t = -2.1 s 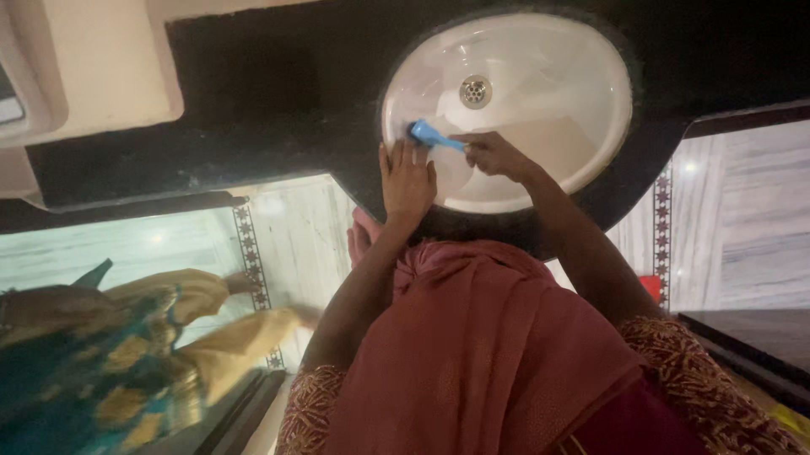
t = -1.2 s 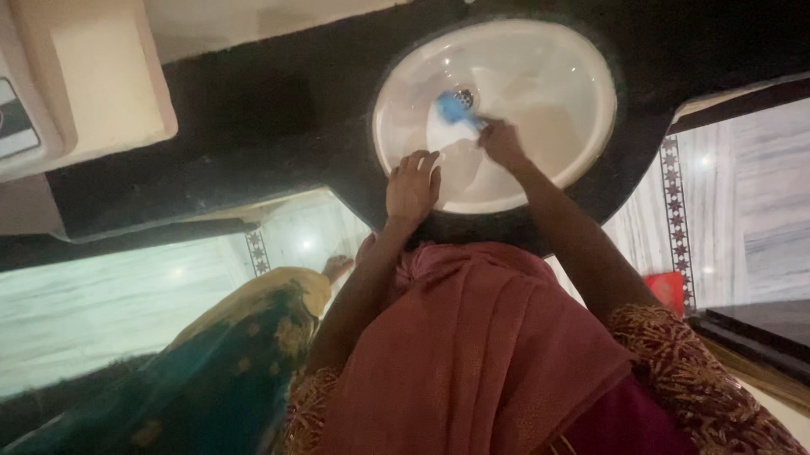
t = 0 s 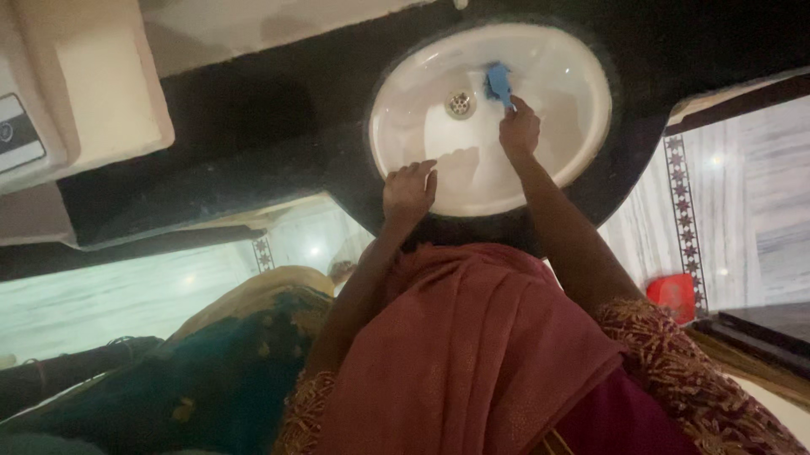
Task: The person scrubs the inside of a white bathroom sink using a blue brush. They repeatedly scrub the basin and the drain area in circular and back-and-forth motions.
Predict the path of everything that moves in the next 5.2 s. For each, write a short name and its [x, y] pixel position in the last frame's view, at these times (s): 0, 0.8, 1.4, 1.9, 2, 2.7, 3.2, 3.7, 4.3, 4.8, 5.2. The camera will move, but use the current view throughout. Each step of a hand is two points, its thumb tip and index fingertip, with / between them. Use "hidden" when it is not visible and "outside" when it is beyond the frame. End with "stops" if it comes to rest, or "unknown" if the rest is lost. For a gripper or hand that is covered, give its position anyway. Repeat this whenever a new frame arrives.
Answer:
blue scrub brush: [501, 88] [421, 128] [540, 118] [547, 137] [482, 174] [491, 125] [459, 99] [477, 63] [514, 69] [461, 109] [406, 155]
left hand: [433, 170]/[431, 160] [425, 167]/[423, 152] [422, 165]/[418, 149] [425, 163]/[421, 147] [422, 161]/[417, 146] [411, 157]/[405, 143] [414, 148]/[407, 137] [418, 145]/[412, 135] [417, 146]/[412, 135] [417, 168]/[414, 158] [432, 158]/[436, 161]
right hand: [506, 108]/[509, 96] [455, 137]/[446, 124] [536, 149]/[535, 139] [532, 171]/[528, 159] [499, 189]/[493, 178] [510, 138]/[499, 128] [480, 121]/[467, 105] [489, 100]/[484, 83] [515, 96]/[510, 77] [463, 131]/[455, 113] [437, 165]/[429, 157]

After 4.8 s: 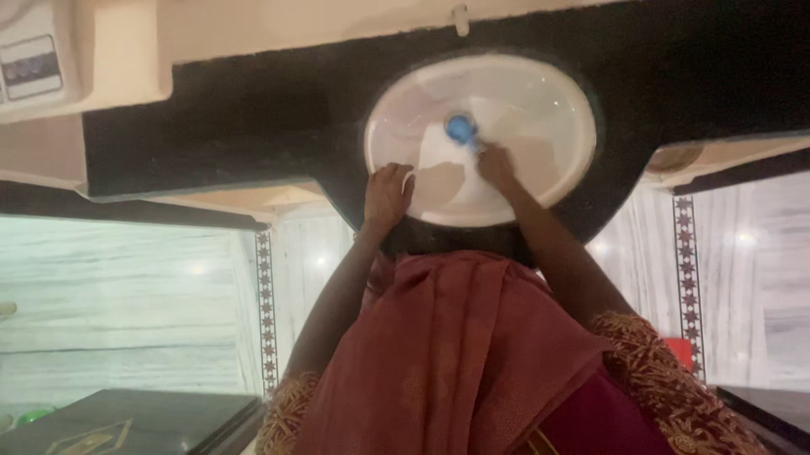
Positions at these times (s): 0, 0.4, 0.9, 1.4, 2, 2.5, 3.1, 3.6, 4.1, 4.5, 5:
blue scrub brush: [464, 133] [405, 166] [460, 160] [453, 145] [435, 129] [439, 152] [481, 197] [481, 204] [464, 194] [473, 199] [463, 179]
left hand: [412, 177]/[410, 168] [429, 173]/[433, 176] [428, 162]/[434, 166] [439, 160]/[448, 162] [431, 143]/[431, 146] [431, 166]/[438, 168] [456, 211]/[458, 217] [447, 201]/[450, 210] [436, 194]/[437, 199] [435, 203]/[436, 206] [443, 189]/[444, 191]
right hand: [464, 153]/[459, 136] [432, 180]/[427, 172] [525, 208]/[522, 193] [526, 219]/[521, 208] [525, 224]/[520, 215] [521, 222]/[516, 213] stops

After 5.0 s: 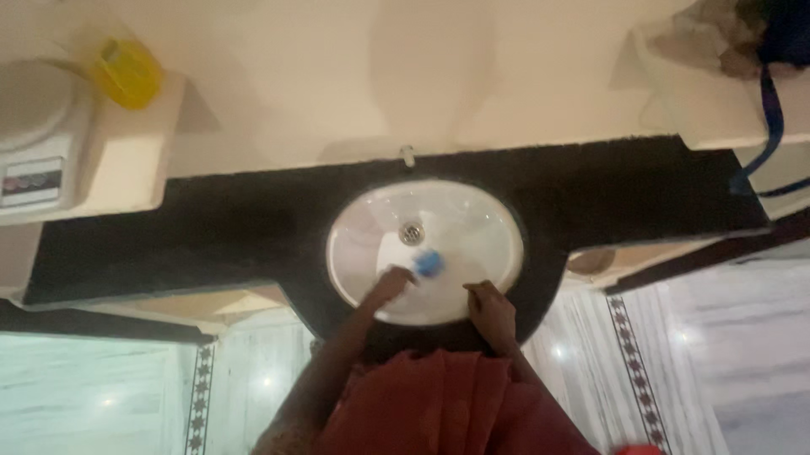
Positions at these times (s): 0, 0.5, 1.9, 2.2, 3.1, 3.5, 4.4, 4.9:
blue scrub brush: [424, 267] [431, 272] [424, 215] [386, 234] [374, 236] [415, 217] [417, 232] [398, 223]
left hand: [407, 276]/[408, 278] [434, 285]/[441, 290] [381, 274]/[376, 256] stops
right hand: [472, 294]/[467, 286] [458, 289]/[458, 279] [428, 236]/[425, 225] [415, 242]/[408, 233] [398, 244]/[392, 235] [424, 234]/[420, 223] [438, 241]/[434, 235] [417, 237]/[414, 228]

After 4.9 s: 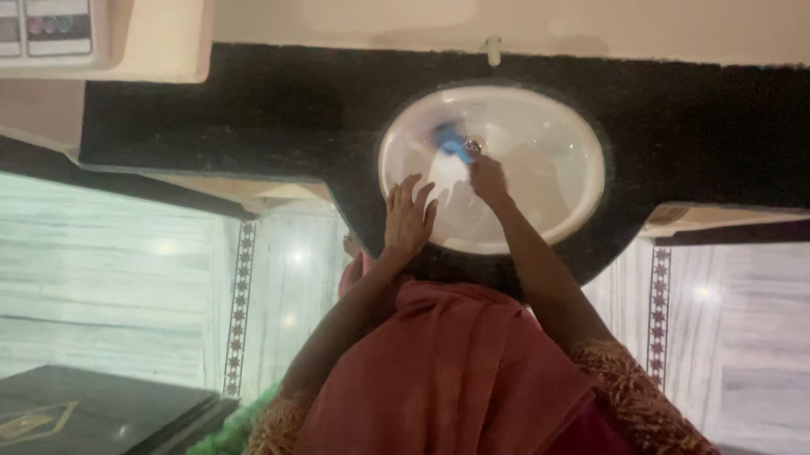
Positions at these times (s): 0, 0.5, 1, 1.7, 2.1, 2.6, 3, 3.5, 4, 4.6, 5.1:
blue scrub brush: [456, 147] [429, 159] [524, 152] [480, 157] [499, 140] [471, 142] [434, 161] [502, 147] [519, 155] [510, 219] [556, 241]
right hand: [474, 167]/[473, 156] [452, 175]/[447, 161] [527, 176]/[531, 161] [492, 177]/[488, 166] [501, 163]/[500, 150] [492, 160]/[487, 150] [463, 177]/[456, 165] [506, 166]/[507, 153] [508, 187]/[505, 176] [517, 235]/[518, 229] [543, 268]/[544, 254]

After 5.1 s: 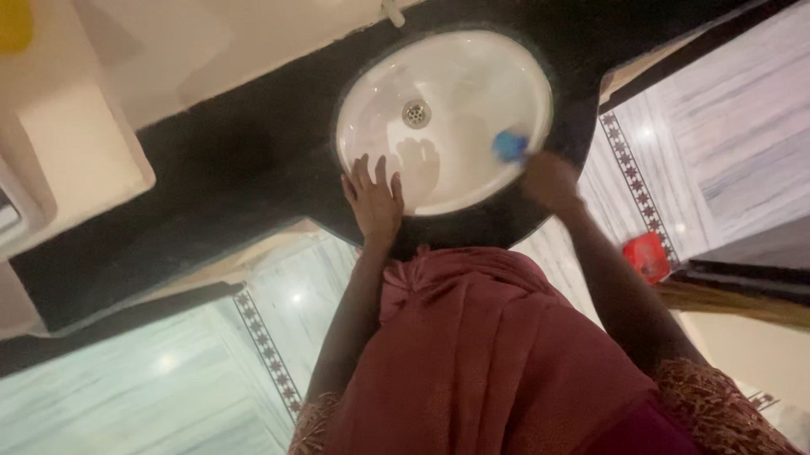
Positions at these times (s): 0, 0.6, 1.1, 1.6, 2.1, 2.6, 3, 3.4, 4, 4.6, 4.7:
blue scrub brush: [514, 149] [461, 60] [479, 55] [405, 96] [390, 116] [409, 118] [462, 82] [386, 129] [428, 138] [420, 112] [398, 134]
left hand: [394, 175]/[379, 157] [398, 160]/[379, 143] [400, 158]/[380, 141] [403, 158]/[384, 142] [404, 159]/[385, 142] [405, 159]/[388, 145] stops
right hand: [515, 179]/[510, 166] [480, 80]/[467, 60] [504, 85]/[490, 64] [435, 108]/[421, 100] [415, 125]/[411, 119] [439, 125]/[434, 116] [462, 108]/[459, 98] [416, 131]/[408, 125] [456, 146]/[451, 141] [434, 145]/[427, 134] [434, 147]/[427, 137]

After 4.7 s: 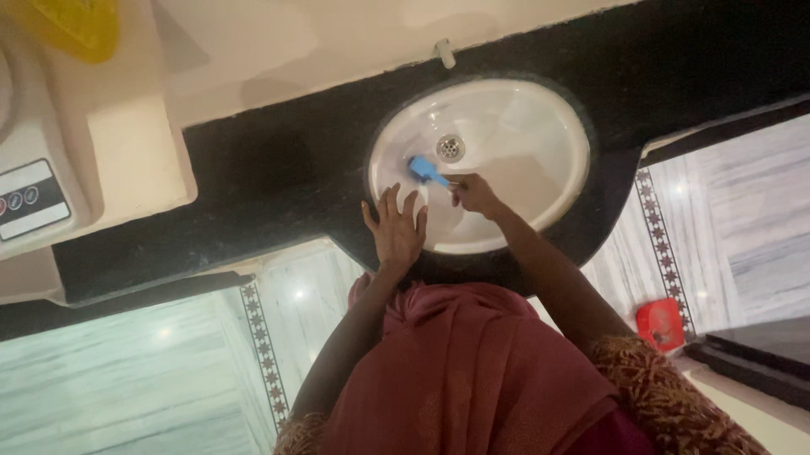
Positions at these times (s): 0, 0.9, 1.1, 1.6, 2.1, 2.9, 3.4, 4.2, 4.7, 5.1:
blue scrub brush: [429, 172] [424, 151] [446, 181] [479, 194] [514, 181] [496, 91] [396, 128] [416, 203] [448, 103] [433, 135]
left hand: [424, 210]/[413, 192] [423, 209]/[413, 191] [421, 206]/[411, 188] [415, 205]/[405, 186] [410, 200]/[396, 181] [390, 206]/[364, 190] [395, 202]/[370, 185] [400, 206]/[372, 187] [406, 203]/[380, 185] [407, 207]/[385, 188]
right hand: [460, 193]/[456, 181] [450, 175]/[442, 155] [484, 192]/[468, 179] [504, 202]/[501, 195] [530, 194]/[525, 181] [507, 129]/[504, 109] [434, 147]/[420, 129] [449, 193]/[431, 191] [446, 144]/[439, 153] [462, 157]/[458, 159]

